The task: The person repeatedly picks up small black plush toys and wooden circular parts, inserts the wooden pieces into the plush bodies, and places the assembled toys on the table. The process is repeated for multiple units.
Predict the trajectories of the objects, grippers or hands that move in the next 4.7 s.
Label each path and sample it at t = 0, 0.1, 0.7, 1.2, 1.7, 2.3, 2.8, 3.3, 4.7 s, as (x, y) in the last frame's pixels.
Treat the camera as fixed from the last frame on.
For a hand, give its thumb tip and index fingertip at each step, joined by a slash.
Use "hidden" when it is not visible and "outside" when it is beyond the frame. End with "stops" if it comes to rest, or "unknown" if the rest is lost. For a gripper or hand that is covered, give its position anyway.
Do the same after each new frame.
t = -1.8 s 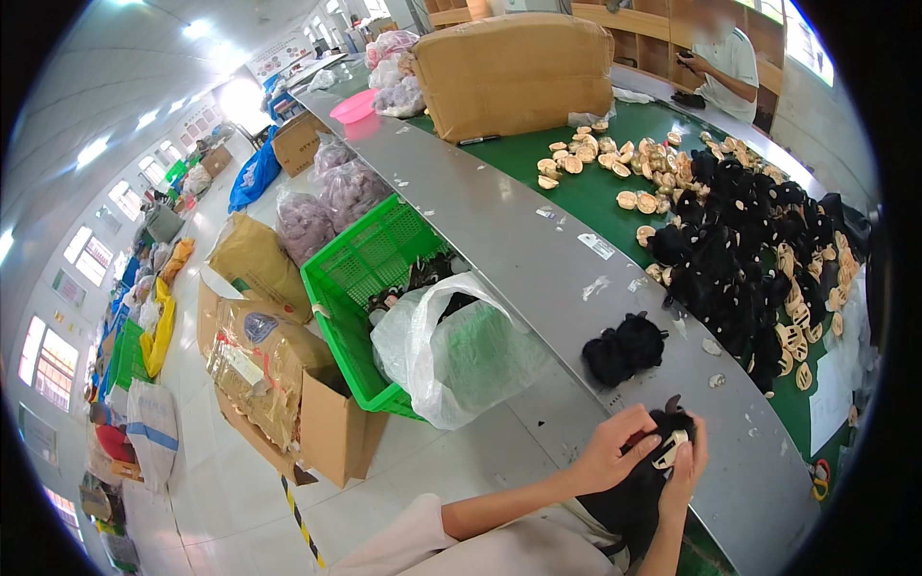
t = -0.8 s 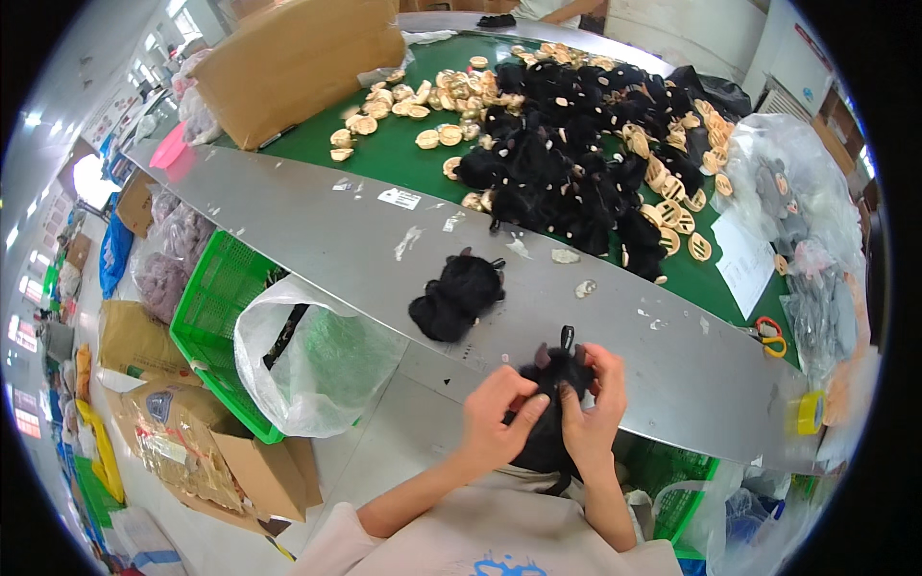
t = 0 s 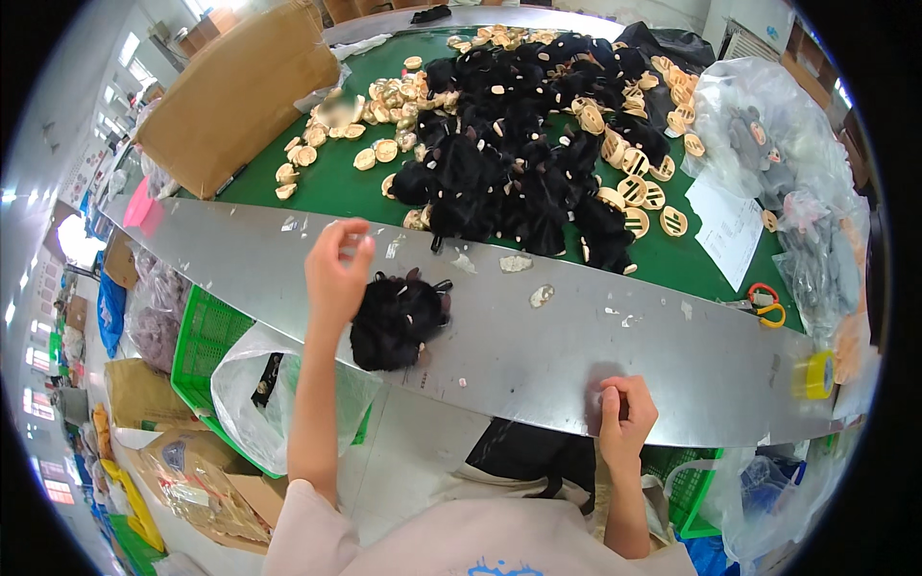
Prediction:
round gold and beige insert: (364, 158) (364, 158) (355, 165) (493, 288) (608, 388) (600, 401) (537, 408) (518, 414) (487, 462)
black plush toy: (458, 213) (458, 213) (458, 213) (458, 213) (458, 213) (440, 221) (474, 397) (458, 400) (430, 429)
left hand: (367, 241)/(362, 228) (360, 192)/(355, 181) (365, 168)/(355, 163) (486, 298)/(483, 281) (499, 319)/(500, 286) (433, 228)/(430, 202) (471, 401)/(471, 364) (427, 400)/(419, 366) (422, 425)/(435, 414)
right hand: (611, 390)/(607, 388) (609, 394)/(607, 390) (604, 405)/(602, 401) (602, 390)/(582, 380) (613, 377)/(599, 370) (596, 390)/(591, 384) (503, 414)/(511, 400) (482, 410)/(494, 409) (462, 466)/(476, 438)

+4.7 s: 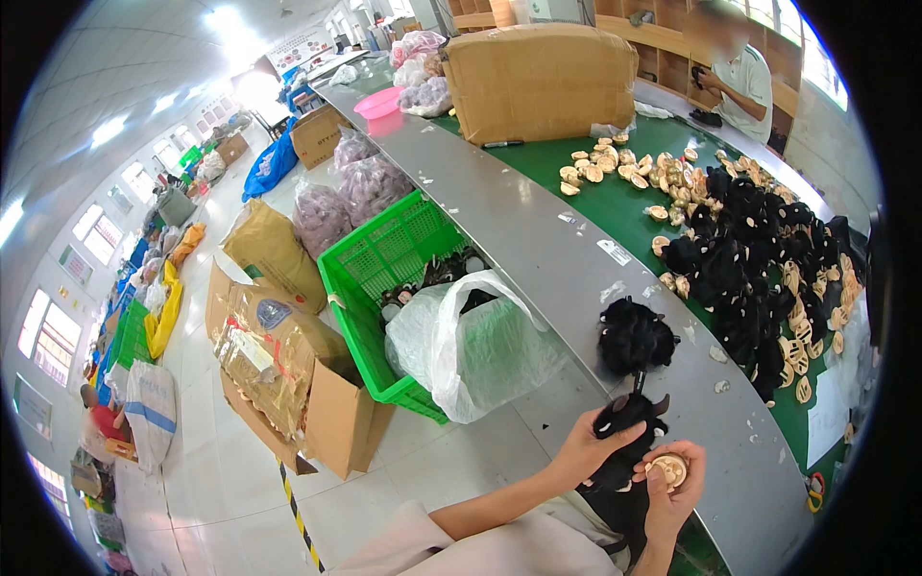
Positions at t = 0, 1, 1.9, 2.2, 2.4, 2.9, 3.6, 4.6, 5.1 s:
round gold and beige insert: (667, 471) (679, 464) (690, 474) (689, 473) (692, 472) (694, 449) (689, 446) (663, 463) (662, 464)
black plush toy: (627, 432) (635, 442) (639, 453) (644, 449) (640, 452) (640, 463) (640, 465) (621, 442) (621, 439)
left hand: (640, 422)/(643, 421) (638, 433)/(645, 428) (642, 461)/(642, 436) (648, 464)/(651, 438) (642, 459)/(645, 438) (645, 471)/(647, 444) (646, 485)/(644, 450) (638, 453)/(633, 445) (636, 453)/(635, 445)
right hand: (657, 463)/(666, 451) (673, 454)/(671, 443) (685, 465)/(682, 453) (682, 465)/(681, 453) (687, 462)/(691, 448) (685, 436)/(700, 426) (680, 432)/(691, 427) (673, 449)/(658, 447) (669, 450)/(658, 447)

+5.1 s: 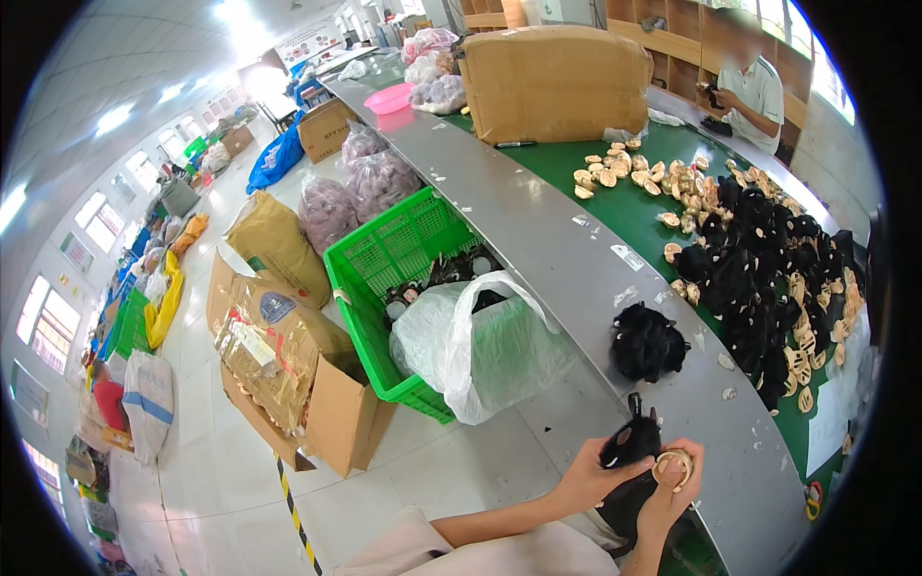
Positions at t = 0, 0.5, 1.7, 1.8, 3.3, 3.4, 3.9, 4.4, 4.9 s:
round gold and beige insert: (673, 469) (674, 468) (700, 476) (702, 476) (707, 491) (703, 492) (700, 501) (691, 519) (678, 532)
black plush toy: (632, 444) (638, 446) (664, 473) (666, 475) (693, 473) (688, 474) (688, 483) (684, 498) (682, 512)
left hand: (647, 458)/(646, 450) (651, 461)/(651, 453) (663, 472)/(667, 466) (666, 467)/(674, 463) (689, 482)/(692, 469) (686, 484)/(687, 472) (685, 501)/(690, 481) (680, 511)/(687, 493) (673, 506)/(688, 502)
right hand: (681, 455)/(668, 452) (678, 456)/(670, 451) (686, 474)/(701, 458) (690, 471)/(702, 456) (698, 489)/(717, 472) (694, 487)/(717, 470) (691, 508)/(723, 470) (687, 534)/(682, 486) (659, 542)/(685, 514)

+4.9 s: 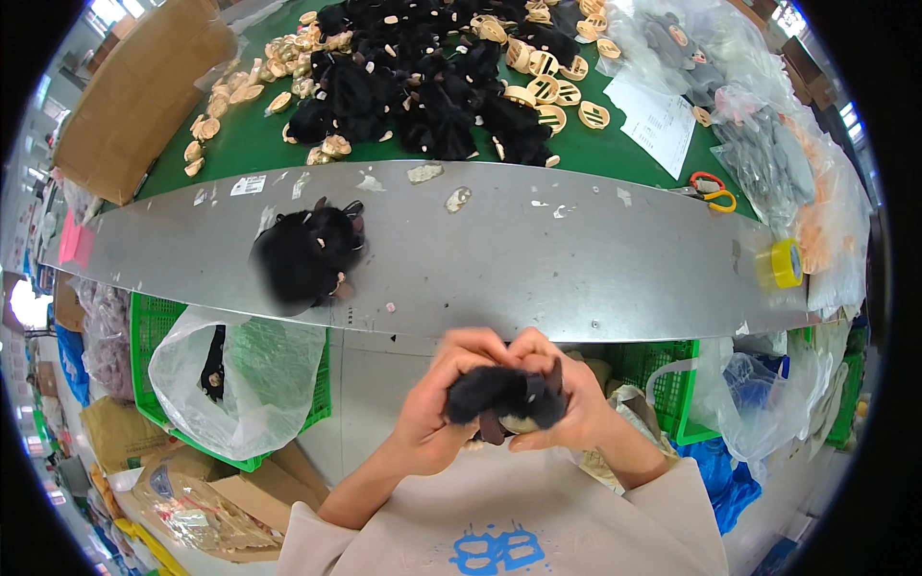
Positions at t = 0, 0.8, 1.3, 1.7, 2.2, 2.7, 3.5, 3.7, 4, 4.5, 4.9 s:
black plush toy: (500, 396) (529, 446) (506, 414) (501, 414) (498, 410) (492, 404) (481, 402) (488, 398) (485, 368) (489, 309) (483, 311)
left hand: (479, 400)/(493, 386) (507, 448)/(488, 444) (523, 421)/(476, 406) (493, 409)/(499, 424) (478, 407)/(480, 406) (479, 402)/(453, 417) (455, 384)/(453, 391) (460, 386)/(465, 385) (478, 356)/(475, 336) (485, 319)/(477, 260) (492, 333)/(474, 272)
right hand: (506, 446)/(509, 394) (542, 460)/(565, 445) (525, 419)/(534, 405) (511, 402)/(513, 368) (493, 403)/(503, 368) (493, 390)/(486, 353) (488, 403)/(457, 359) (490, 395)/(469, 355) (505, 368)/(498, 335) (509, 320)/(525, 265) (495, 325)/(503, 261)

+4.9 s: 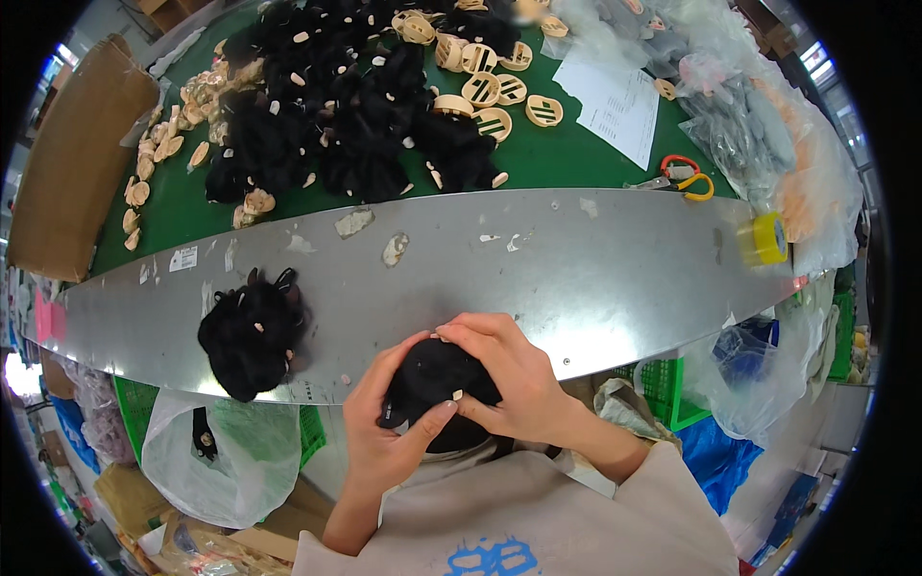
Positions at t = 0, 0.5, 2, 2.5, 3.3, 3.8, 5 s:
black plush toy: (436, 384) (411, 383) (391, 436) (384, 396) (415, 369) (236, 345) (278, 346)
slotted beige disc: (543, 111) (543, 111) (423, 442) (424, 393) (424, 380) hidden hidden
round gold and beige insert: (258, 202) (258, 202) (258, 202) (258, 202) (258, 202) (258, 202) (531, 324)
left hand: (450, 406)/(421, 341) (425, 403)/(382, 349) (436, 415)/(367, 385) (387, 411)/(388, 362) (410, 390)/(389, 398) (277, 336)/(247, 306) (315, 221)/(300, 193)
right hand: (453, 392)/(449, 333) (500, 259)/(492, 219) (394, 392)/(422, 401) (408, 408)/(453, 385) (432, 373)/(430, 325) (497, 324)/(495, 310) (516, 322)/(515, 307)

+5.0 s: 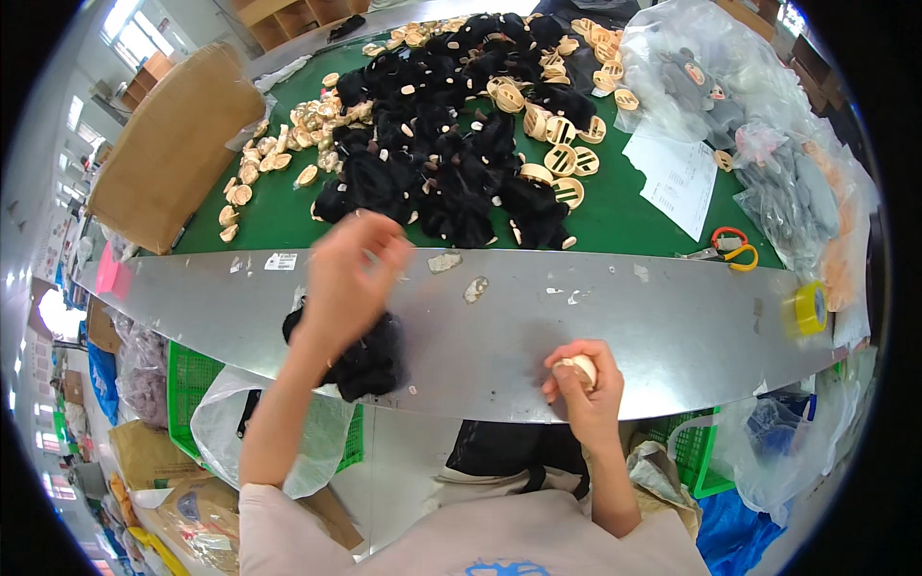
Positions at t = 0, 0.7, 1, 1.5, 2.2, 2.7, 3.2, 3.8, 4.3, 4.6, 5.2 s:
round gold and beige insert: (576, 372) (581, 382) (571, 382) (552, 382) (561, 400) (524, 435) (540, 435) (531, 419) (535, 422) (531, 428) (522, 424)
black plush toy: (380, 184) (410, 245) (505, 359) (487, 395) (471, 404) (457, 416) (450, 408) (461, 424) (461, 430) (459, 436) (441, 424)
left hand: (409, 256)/(399, 231) (399, 243)/(387, 232) (490, 362)/(470, 344) (459, 397)/(468, 371) (482, 404)/(472, 383) (472, 422)/(468, 392) (461, 416)/(444, 384) (469, 435)/(463, 396) (469, 437)/(475, 397) (449, 453)/(473, 406) (460, 430)/(446, 398)
right hand: (562, 363)/(562, 350) (569, 376)/(570, 364) (506, 377)/(525, 354) (505, 382)/(508, 372) (541, 399)/(553, 372) (511, 427)/(518, 393) (521, 423)/(534, 370) (486, 413)/(500, 418) (489, 417)/(502, 422) (484, 425)/(494, 423) (496, 419)/(510, 398)

